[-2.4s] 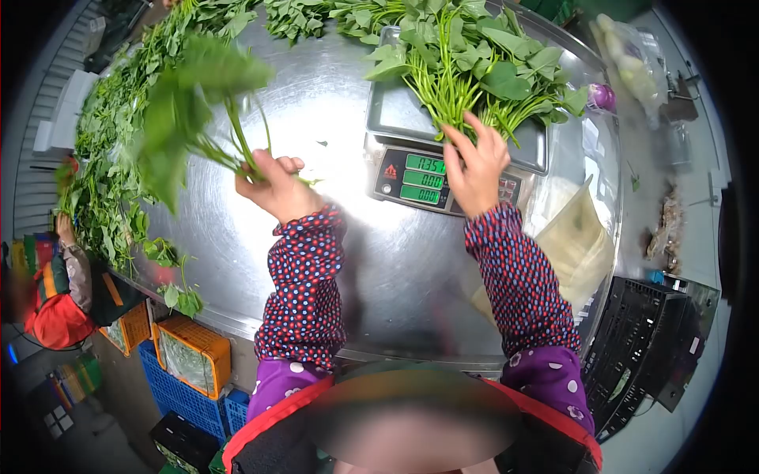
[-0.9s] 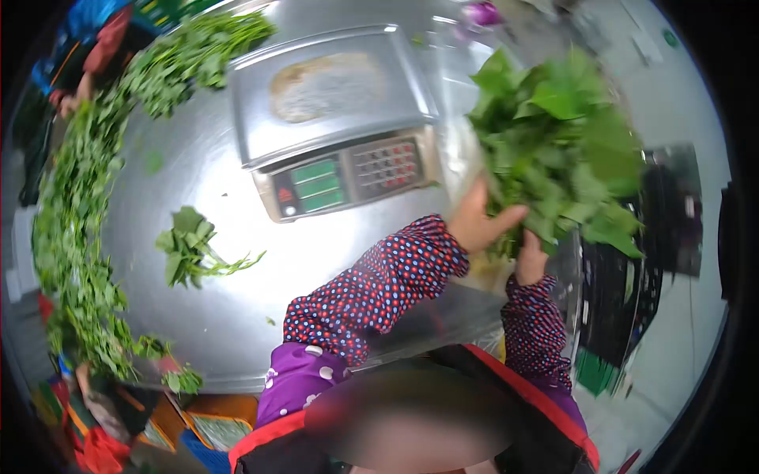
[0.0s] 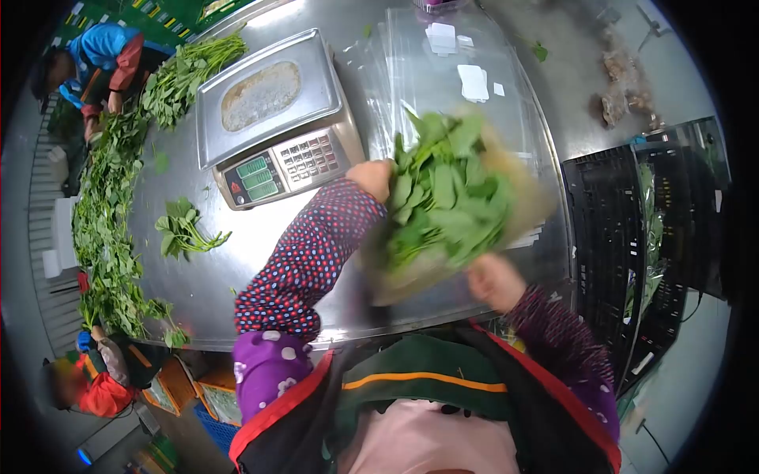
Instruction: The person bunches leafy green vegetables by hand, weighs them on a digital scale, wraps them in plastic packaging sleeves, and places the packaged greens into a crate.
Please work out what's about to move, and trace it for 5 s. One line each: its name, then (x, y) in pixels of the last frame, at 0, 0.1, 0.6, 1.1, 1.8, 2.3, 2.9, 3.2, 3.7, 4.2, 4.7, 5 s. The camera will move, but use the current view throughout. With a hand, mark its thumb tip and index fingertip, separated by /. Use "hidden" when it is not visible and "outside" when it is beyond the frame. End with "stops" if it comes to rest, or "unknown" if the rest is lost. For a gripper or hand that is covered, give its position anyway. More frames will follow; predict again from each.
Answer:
large bunch of leafy greens: (445, 196) (447, 226) (413, 271) (387, 277) (525, 252) (540, 256) (530, 248) (531, 249) (546, 287) (510, 307) (487, 268) (488, 266)
yellowish plastic wrapping sheet: (457, 219) (456, 237) (408, 273) (383, 279) (524, 258) (534, 262) (530, 247) (529, 256) (537, 292) (496, 294) (464, 261) (463, 263)
clear plastic bag with label: hidden hidden hidden hidden hidden hidden hidden hidden (467, 147) (491, 162) (481, 214) (484, 226)
loose green leaf: hidden (476, 138) (476, 138) (476, 138) (476, 138) (476, 138) (461, 88) (364, 12) (333, 36) stops
left hand: (384, 179)/(386, 170) (393, 216)/(399, 193) (392, 266)/(407, 238) (374, 269)/(371, 270) (457, 157)/(453, 133) (475, 135)/(475, 118) (467, 91)/(465, 83) (431, 69)/(424, 50) (465, 193)/(477, 175) (496, 225)/(505, 218) (441, 237)/(410, 213) (420, 266)/(418, 238)
right hand: (473, 261)/(472, 272) (427, 283)/(426, 292) (399, 231)/(403, 219) (410, 266)/(386, 227) (529, 301)/(555, 246) (522, 320)/(554, 283) (524, 311)/(553, 275) (524, 310)/(554, 275) (527, 337)/(564, 301) (496, 340)/(533, 303) (525, 273)/(531, 254) (510, 293)/(510, 289)

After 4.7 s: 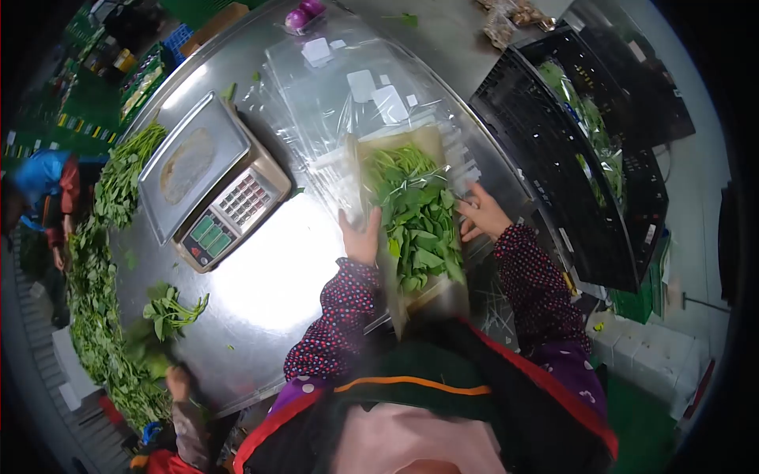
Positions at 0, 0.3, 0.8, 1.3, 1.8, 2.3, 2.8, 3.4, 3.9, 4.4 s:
large bunch of leafy greens: (415, 217) (414, 215) (405, 168) (226, 314) (261, 303) (281, 309) (316, 287) (332, 322) (332, 315) (329, 314)
yellowish plastic wrapping sheet: (415, 231) (414, 233) (442, 199) (369, 154) (367, 81) (440, 9) (399, 115) stops
clear plastic bag with label: (397, 178) (404, 186) (391, 171) (220, 322) (259, 294) (299, 325) (345, 314) (362, 340) (367, 335) (363, 332)
left hand: (372, 215)/(338, 208) (361, 246)/(348, 223) (316, 196)/(291, 156) (255, 344)/(123, 307) (262, 320)/(189, 260) (331, 376)/(340, 376) (351, 385)/(354, 381) (375, 394)/(379, 392) (376, 395)/(381, 392) (370, 397)/(368, 393)
right hand: (463, 208)/(463, 190) (462, 235)/(462, 232) (499, 167)/(491, 188) (484, 114)/(444, 152) unknown

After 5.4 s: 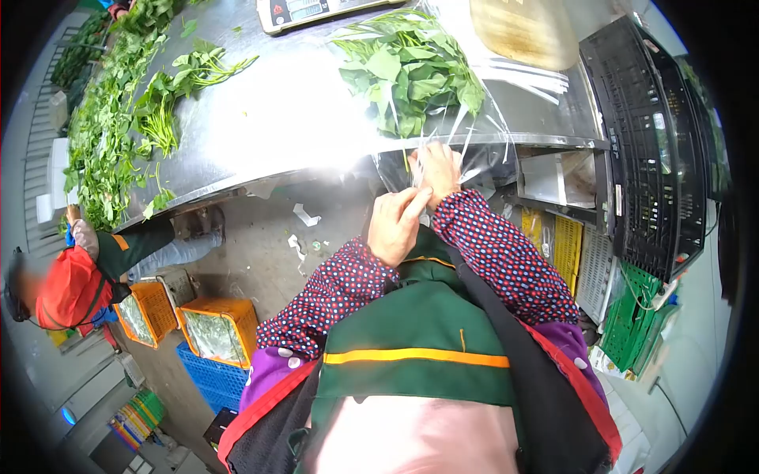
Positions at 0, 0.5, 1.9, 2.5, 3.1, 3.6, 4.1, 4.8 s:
large bunch of leafy greens: (406, 73) (405, 70) (409, 40) (416, 117) (449, 77) hidden (662, 105) hidden
clear plastic bag with label: (421, 104) (419, 102) (411, 19) (416, 119) (449, 77) hidden (662, 105) hidden
thin green stem: (406, 159) (444, 230) hidden hidden hidden hidden hidden hidden
left hand: (409, 210)/(426, 191) (406, 214)/(421, 191) outside (340, 139)/(335, 150) (369, 35)/(376, 32) unknown
right hand: (411, 163)/(420, 152) (471, 243)/(479, 238) unknown

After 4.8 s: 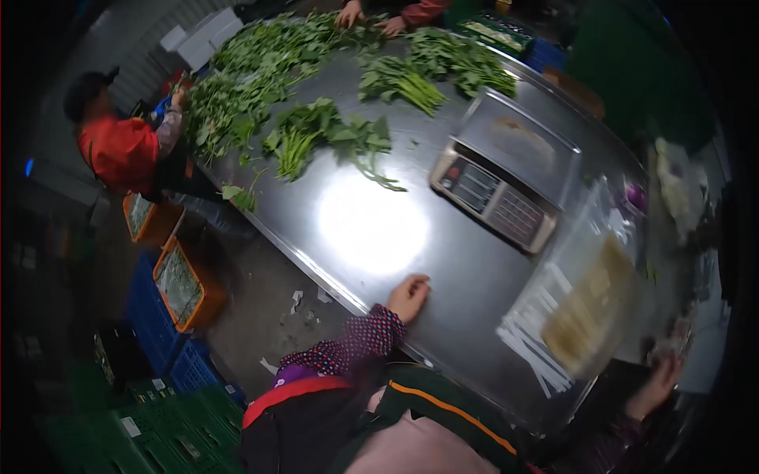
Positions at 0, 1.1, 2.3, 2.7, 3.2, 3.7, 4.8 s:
bunch of long-stemmed greens: (299, 136) (312, 130) (296, 125) (303, 116) (331, 146) (486, 64) (494, 64)
bunch of long-stemmed greens: (397, 82) (397, 82) (390, 82) (366, 71) (368, 145) hidden hidden
left hand: (424, 285)/(426, 278) (320, 159)/(309, 148) (321, 141)/(319, 141) (331, 138)/(331, 137) (330, 176)/(328, 175) (465, 96)/(470, 88) (347, 150)/(349, 137)
right hand: (659, 359)/(662, 349) (342, 151)/(346, 154) (411, 100)/(430, 77) (372, 95)/(382, 92) (350, 175)/(377, 168) (476, 107)/(507, 100) (496, 76)/(494, 53)

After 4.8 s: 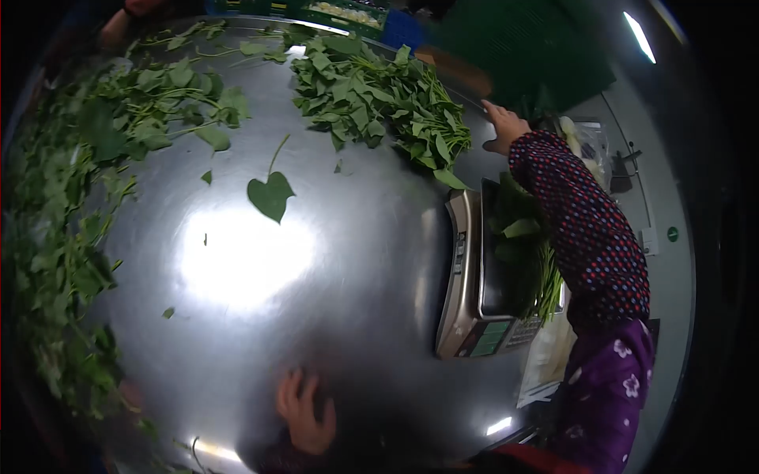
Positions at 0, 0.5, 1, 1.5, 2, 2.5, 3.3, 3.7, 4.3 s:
thick bunch of leafy greens: (425, 118) (425, 118) (412, 114) (397, 108) (279, 265) (196, 363) (215, 314) (222, 332) (201, 326)
thick bunch of leafy greens: (344, 89) (344, 89) (344, 89) (344, 89) (344, 89) (344, 89) (359, 89) (359, 88) (349, 87)

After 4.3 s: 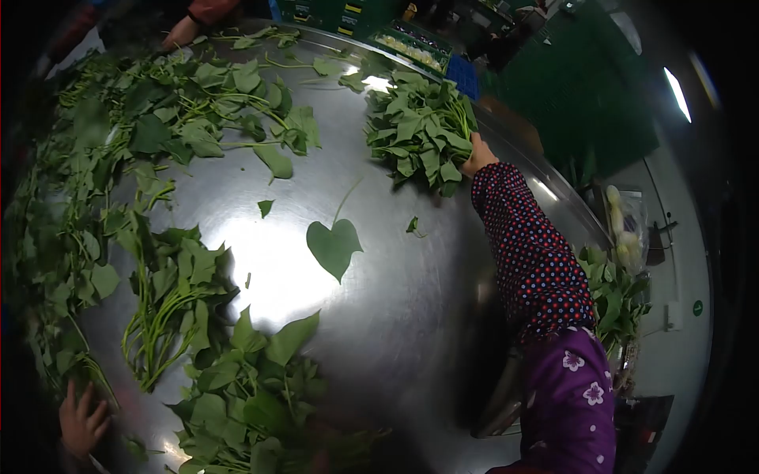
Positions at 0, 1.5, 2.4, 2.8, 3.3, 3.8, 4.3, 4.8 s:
yellowish plastic wrapping sheet: (584, 411) (584, 411) (584, 411) (584, 411) (584, 411) (594, 407) (579, 448) (596, 423)
bunch of long-stemmed greens: (614, 302) (614, 302) (614, 302) (614, 302) (614, 302) (614, 302) (614, 302) (612, 338)
thick bunch of leafy greens: (255, 397) hidden hidden (365, 467) (375, 465) stops
thick bunch of leafy greens: (423, 133) outside (359, 473) (398, 374) stops
small sprig of greens: hidden hidden hidden hidden hidden outside (632, 393) hidden
right hand: (459, 163)/(469, 135) outside/(303, 473) outside outside (553, 471)/(553, 466) (571, 428)/(583, 414) (576, 441)/(584, 422) (591, 350)/(597, 333)

